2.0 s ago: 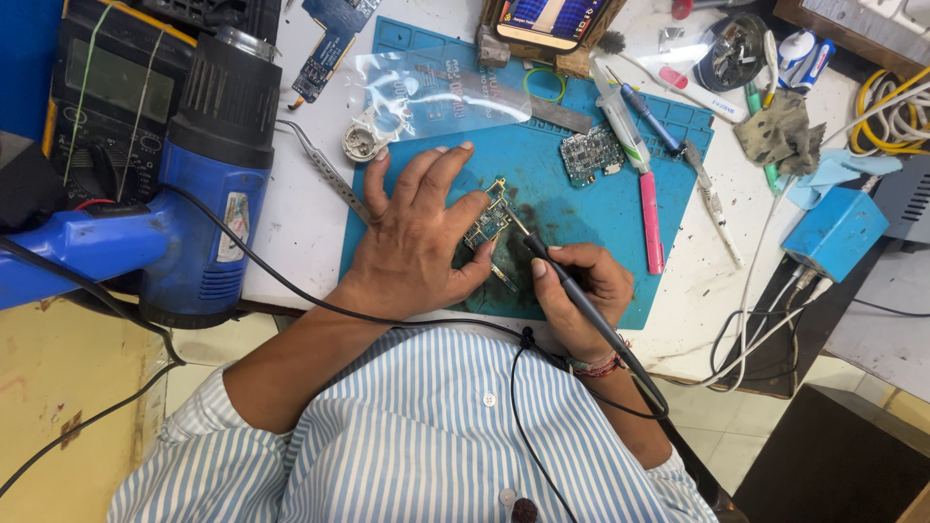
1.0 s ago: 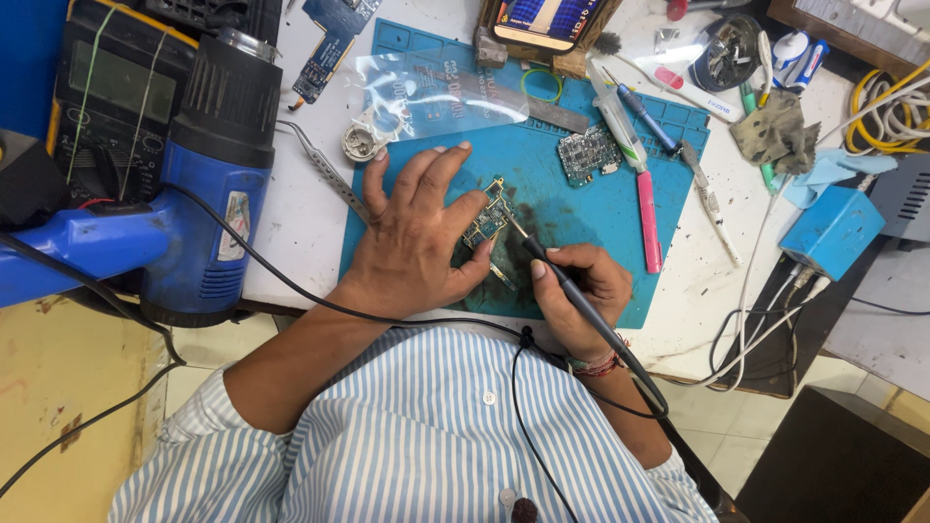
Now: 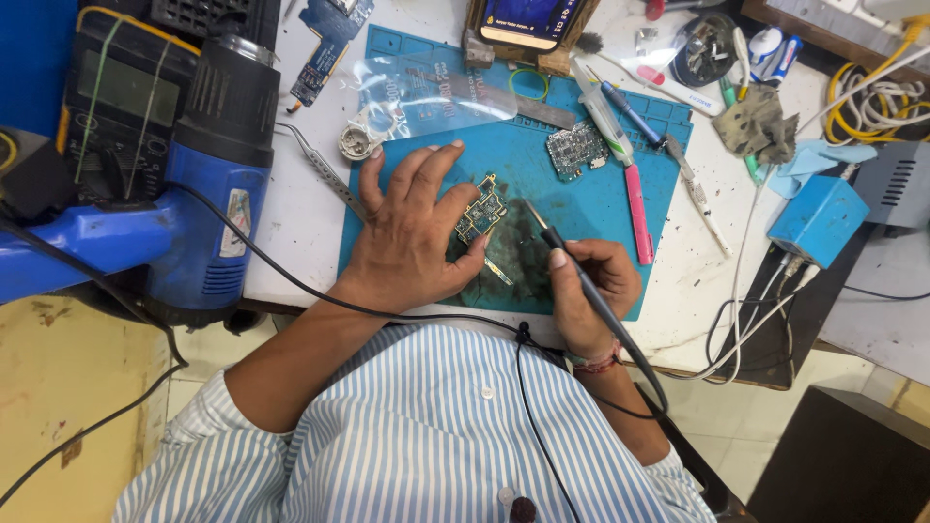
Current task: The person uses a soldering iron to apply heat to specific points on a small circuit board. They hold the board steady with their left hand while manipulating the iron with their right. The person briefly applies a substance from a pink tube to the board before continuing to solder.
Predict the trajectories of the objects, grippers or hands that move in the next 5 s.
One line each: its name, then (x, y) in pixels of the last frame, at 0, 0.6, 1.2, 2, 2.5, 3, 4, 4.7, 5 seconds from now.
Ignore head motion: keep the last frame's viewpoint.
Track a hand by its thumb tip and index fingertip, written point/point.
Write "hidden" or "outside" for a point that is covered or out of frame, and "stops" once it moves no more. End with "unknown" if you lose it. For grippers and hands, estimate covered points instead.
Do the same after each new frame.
black soldering iron: (589, 286) (631, 190) (572, 278) (647, 259) (618, 279) (613, 280) (610, 279) (596, 273) (565, 284)
white flux syringe with green label: (604, 115) (590, 120) (497, 208) (467, 198) (470, 196) (471, 195) (472, 193) (441, 133) (441, 133)
pink utility knife: (638, 212) (638, 212) (638, 212) (624, 220) (575, 246) (571, 246) (567, 245) (561, 235) (531, 276)
left hand: (482, 243)/(470, 196) (490, 246)/(465, 193) (491, 228)/(503, 201) (460, 204)/(468, 177) (452, 201)/(459, 174) (450, 200)/(460, 175) (451, 198)/(459, 175) (493, 226)/(508, 209) (495, 240)/(510, 223)
right hand: (562, 253)/(572, 248) (607, 171)/(633, 143) (531, 255)/(553, 230) (618, 215)/(641, 207) (571, 247)/(600, 245) (568, 248)/(593, 246) (566, 250)/(593, 249) (558, 241)/(589, 221) (524, 277)/(564, 239)

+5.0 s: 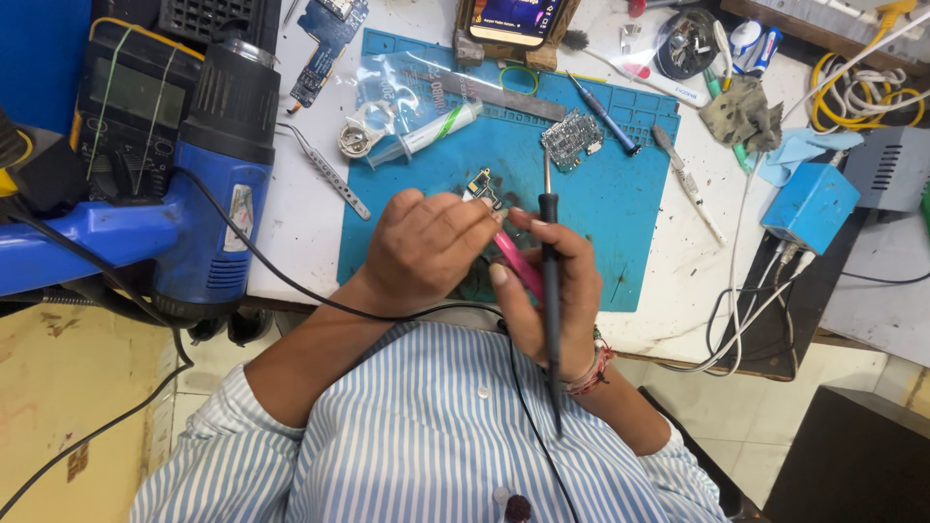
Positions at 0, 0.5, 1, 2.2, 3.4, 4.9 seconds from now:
black soldering iron: (551, 269) (576, 265) (553, 277) stops
white flux syringe with green label: (429, 134) (429, 134) (429, 134) (427, 124) (389, 118) (389, 118)
pink utility knife: (514, 257) (448, 155) (432, 160) (431, 203) (440, 231) (441, 234)
left hand: (482, 231)/(495, 211) (479, 187)/(470, 175) (473, 180)/(453, 164) (433, 177)/(453, 147) (467, 236)/(455, 188) (468, 238)/(458, 188)
right hand: (512, 265)/(547, 225) (559, 240)/(567, 214) (526, 252)/(539, 244) stops

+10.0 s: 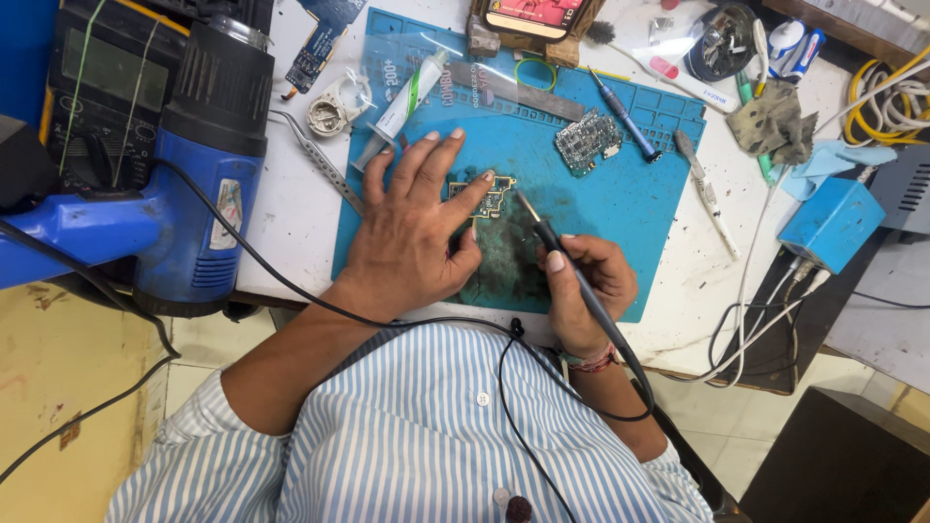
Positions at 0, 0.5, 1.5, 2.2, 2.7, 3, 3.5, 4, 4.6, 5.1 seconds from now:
left hand: (468, 237)/(485, 180) (459, 233)/(482, 185) (471, 236)/(471, 204) stops
right hand: (557, 255)/(564, 244) (540, 259)/(553, 251) (534, 259)/(545, 254) stops

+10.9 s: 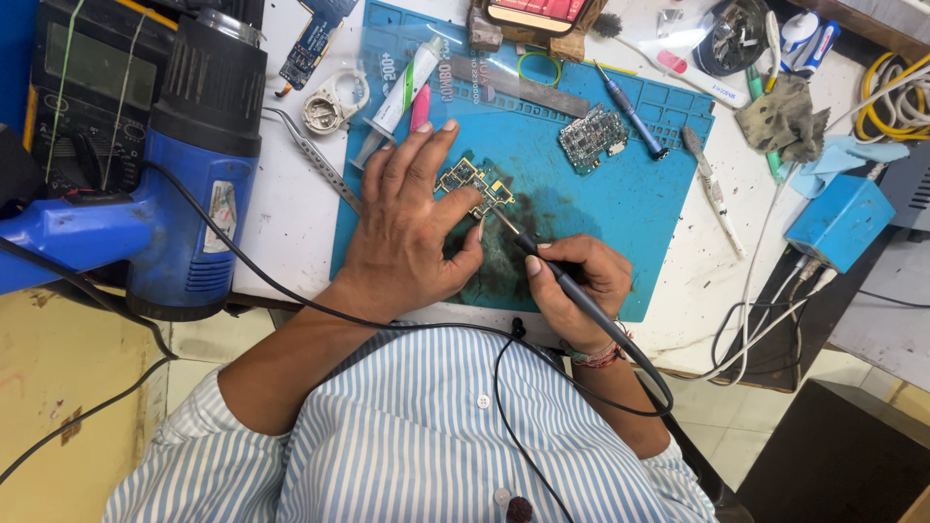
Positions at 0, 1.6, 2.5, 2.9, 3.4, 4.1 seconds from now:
left hand: (474, 234)/(472, 201) (474, 234)/(472, 201) (474, 234)/(472, 200) (474, 233)/(472, 200) (474, 233)/(472, 200) (462, 226)/(478, 163)
right hand: (536, 257)/(545, 251) (540, 254)/(549, 252) (538, 254)/(547, 252) (535, 254)/(546, 251) (534, 255)/(543, 250) (554, 235)/(563, 231)

